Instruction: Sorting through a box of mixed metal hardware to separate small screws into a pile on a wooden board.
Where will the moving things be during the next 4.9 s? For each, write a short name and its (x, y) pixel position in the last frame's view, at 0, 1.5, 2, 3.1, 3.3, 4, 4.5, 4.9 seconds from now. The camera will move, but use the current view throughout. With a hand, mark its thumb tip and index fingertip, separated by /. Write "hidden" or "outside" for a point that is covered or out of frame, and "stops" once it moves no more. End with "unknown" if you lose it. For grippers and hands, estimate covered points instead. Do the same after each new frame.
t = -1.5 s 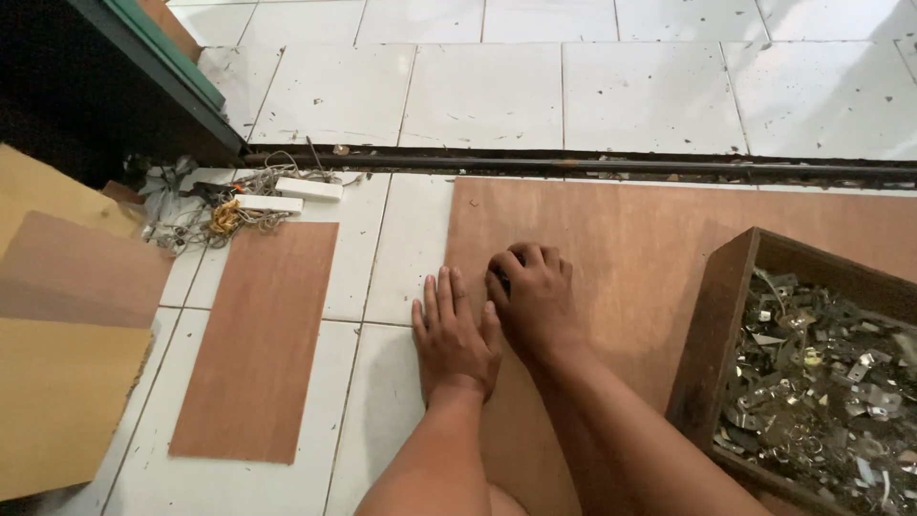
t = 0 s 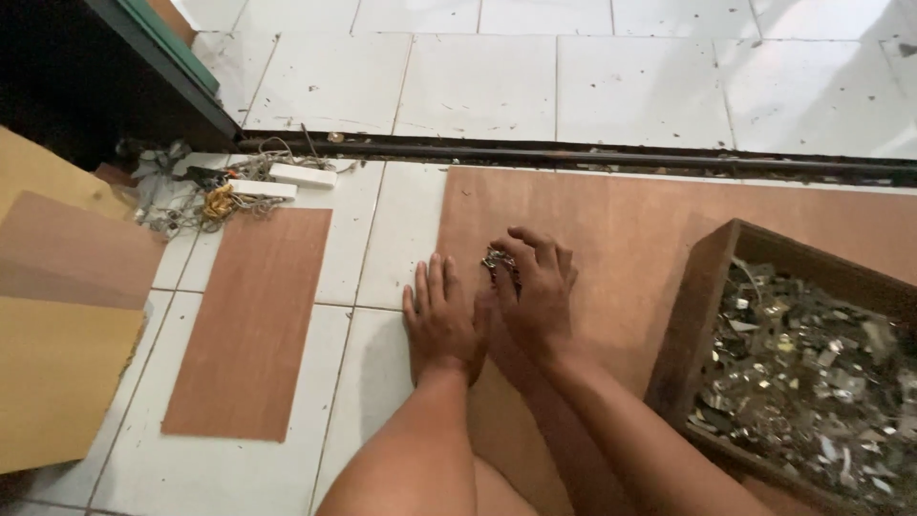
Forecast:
pile of small screws: (497, 262) (523, 275) stops
left hand: (483, 293)/(450, 261) (740, 324)/(696, 301) (746, 321)/(706, 299) (747, 311)/(706, 289) (737, 287)/(699, 282) (741, 308)/(705, 288) stops
right hand: (497, 268)/(498, 244) (835, 404)/(825, 386) (853, 395)/(841, 383) (793, 382)/(798, 378) (855, 364)/(865, 341) (785, 373)/(755, 352) (757, 413)/(740, 398) (846, 393)/(846, 380)

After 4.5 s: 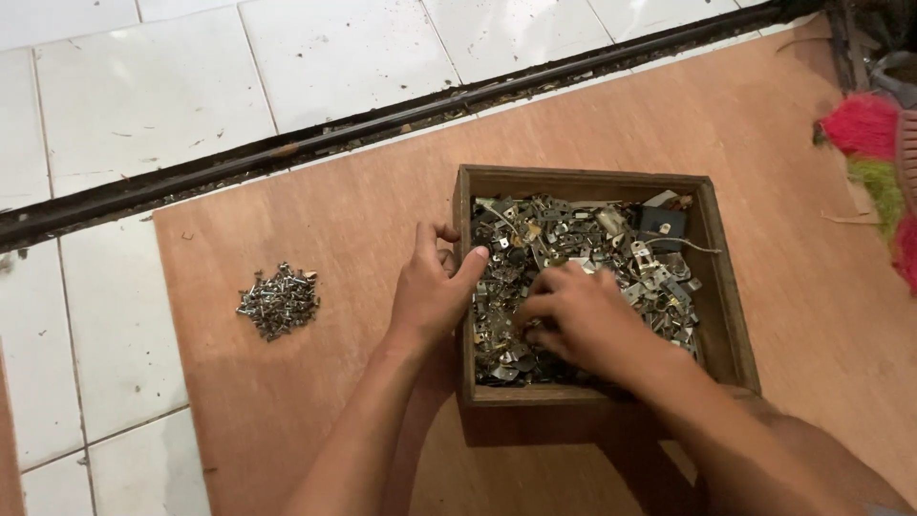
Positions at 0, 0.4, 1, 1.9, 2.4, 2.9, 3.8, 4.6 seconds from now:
left hand: (483, 254)/(456, 242) (481, 253)/(455, 243) (482, 254)/(457, 244) (481, 257)/(454, 245) (590, 363)/(563, 373) (517, 357)/(523, 362) (512, 335)/(520, 334) (520, 334)/(524, 334)
right hand: (540, 335)/(524, 327) (597, 284)/(595, 272) (580, 300)/(572, 284) (600, 268)/(590, 255) (660, 343)/(649, 335) (607, 352)/(597, 343) (635, 273)/(637, 266) (614, 273)/(610, 261)

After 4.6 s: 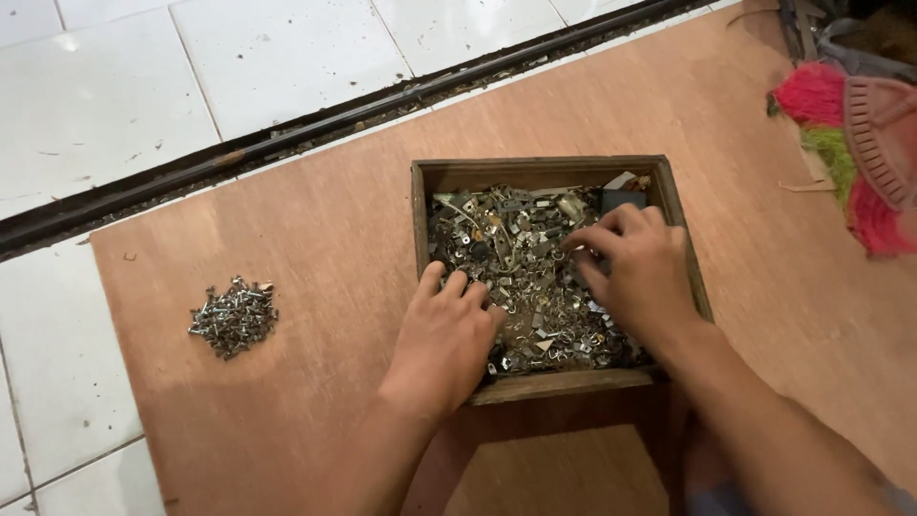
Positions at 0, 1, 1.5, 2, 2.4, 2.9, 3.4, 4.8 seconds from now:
black square plate: (623, 202) (623, 202) (623, 202) (623, 202) (623, 202) (616, 226) (611, 221) (611, 221)
left hand: (485, 329)/(490, 329) (481, 336)/(487, 337) (485, 340)/(484, 332) (497, 325)/(498, 311) (487, 302)/(506, 289) (500, 277)/(516, 252) (507, 302)/(516, 286) (534, 367)/(531, 341)
right hand: (577, 260)/(572, 248) (551, 301)/(550, 287) (553, 275)/(566, 275) (588, 333)/(594, 292) (617, 297)/(591, 263) (510, 315)/(523, 240) (565, 354)/(546, 301) (625, 326)/(616, 325)

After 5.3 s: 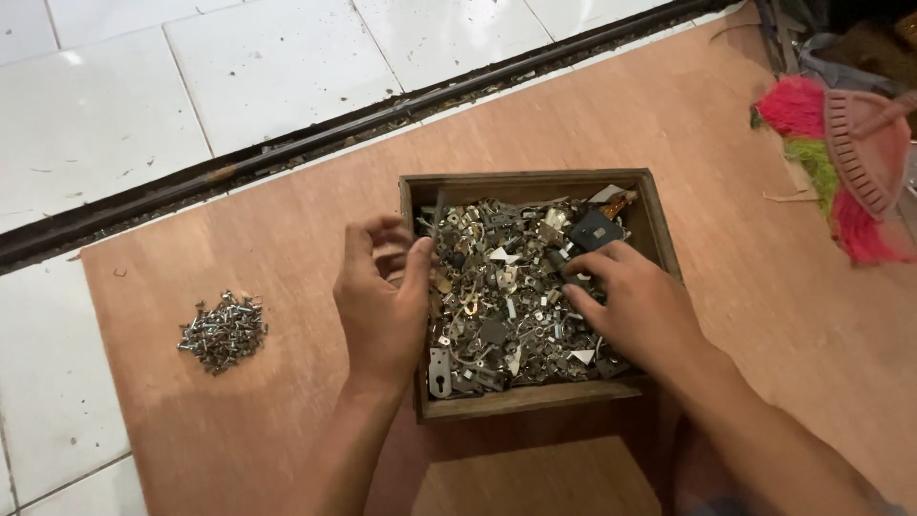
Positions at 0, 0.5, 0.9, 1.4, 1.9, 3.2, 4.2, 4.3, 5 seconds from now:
L-shaped metal bracket: (433, 229) (433, 267) stops
left hand: (420, 240)/(400, 223) (545, 363)/(529, 338) (523, 370)/(502, 354) (522, 360)/(497, 361) (508, 360)/(501, 359) (507, 366)/(494, 366) stops
right hand: (574, 295)/(571, 276) (565, 350)/(566, 350) (540, 342)/(525, 333) (530, 321)/(529, 309) (558, 291)/(564, 289) (567, 294)/(578, 301) (550, 311)/(551, 311) (559, 303)/(559, 305) (562, 295)/(559, 283)

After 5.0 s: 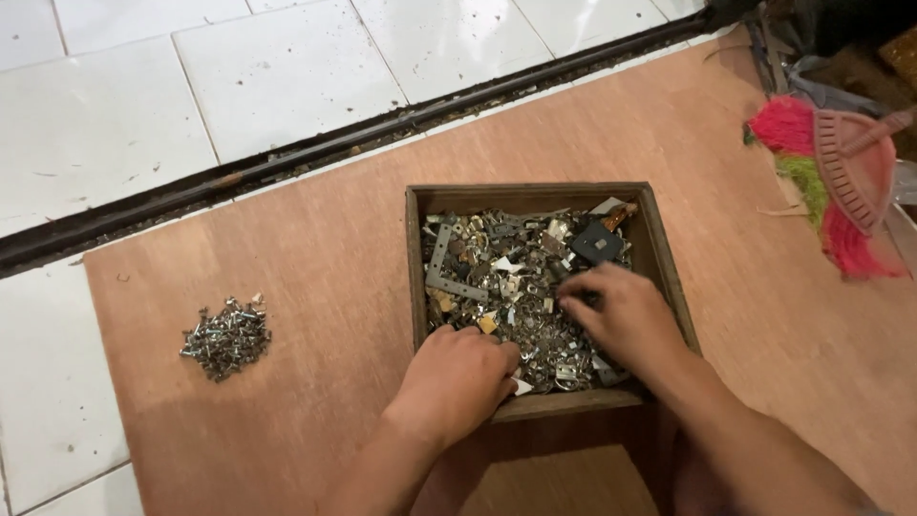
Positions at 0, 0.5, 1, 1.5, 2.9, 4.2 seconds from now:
left hand: (512, 381)/(497, 376) (511, 382)/(497, 377) (508, 383)/(497, 376) (510, 381)/(495, 378) (561, 358)/(541, 334) (537, 371)/(511, 375)
right hand: (562, 307)/(560, 295) (560, 292)/(568, 295) (530, 312)/(528, 302) (584, 271)/(593, 275) (609, 294)/(607, 288) (588, 316)/(592, 322)

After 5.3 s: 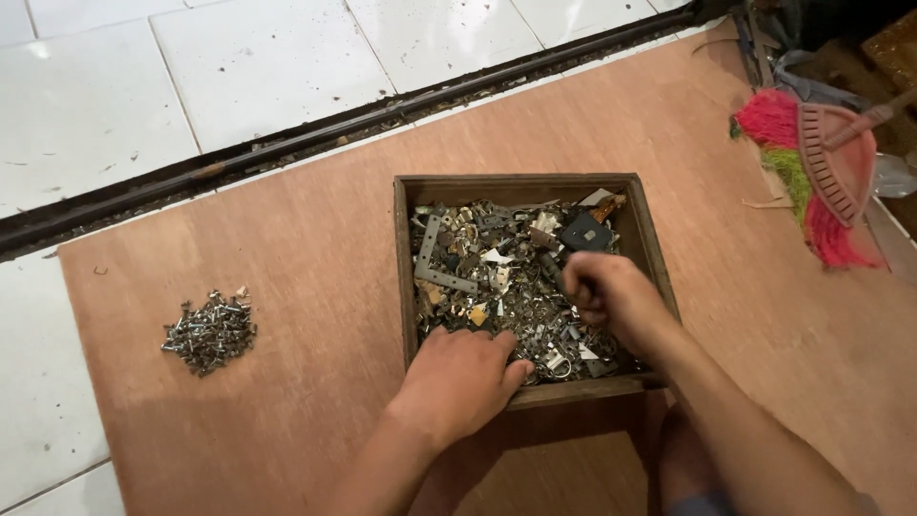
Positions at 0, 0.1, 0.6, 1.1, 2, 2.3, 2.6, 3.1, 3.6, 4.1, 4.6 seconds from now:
right hand: (571, 266)/(578, 294) (533, 304)/(536, 303) (547, 306)/(541, 307) (539, 312)/(535, 305) (586, 279)/(578, 291) (570, 272)/(546, 256) (569, 269)/(554, 282) (541, 324)/(536, 311) (551, 318)/(552, 317) (542, 309)/(527, 283) (564, 297)/(548, 258)

